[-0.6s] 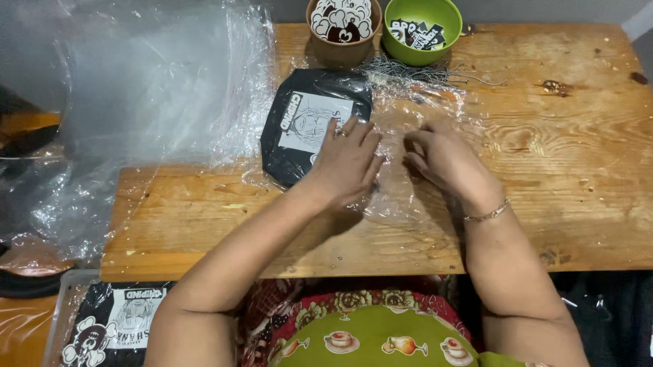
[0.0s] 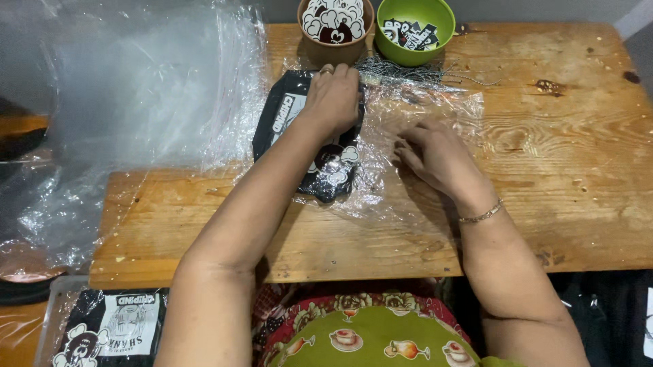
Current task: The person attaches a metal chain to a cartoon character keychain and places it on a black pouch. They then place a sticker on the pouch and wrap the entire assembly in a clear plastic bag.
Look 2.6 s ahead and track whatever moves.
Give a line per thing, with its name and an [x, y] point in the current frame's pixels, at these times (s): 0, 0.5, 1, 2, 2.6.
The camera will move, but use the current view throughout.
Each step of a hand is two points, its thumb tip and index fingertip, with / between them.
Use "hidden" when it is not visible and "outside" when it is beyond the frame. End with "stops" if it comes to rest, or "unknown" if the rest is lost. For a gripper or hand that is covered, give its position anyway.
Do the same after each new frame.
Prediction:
black printed pouch with cartoon keychain: [307, 136] [309, 135] [314, 167] [367, 154] [374, 147]
clear plastic bag: [373, 143] [374, 145] [374, 167] [376, 108] [375, 109]
left hand: [356, 96]/[356, 85] [370, 98]/[362, 78] [363, 104]/[355, 103] [312, 89]/[313, 84] [310, 98]/[306, 89]
right hand: [396, 150]/[399, 141] [397, 150]/[402, 149] [423, 131]/[425, 118] [437, 93]/[442, 93] [443, 54]/[441, 62]

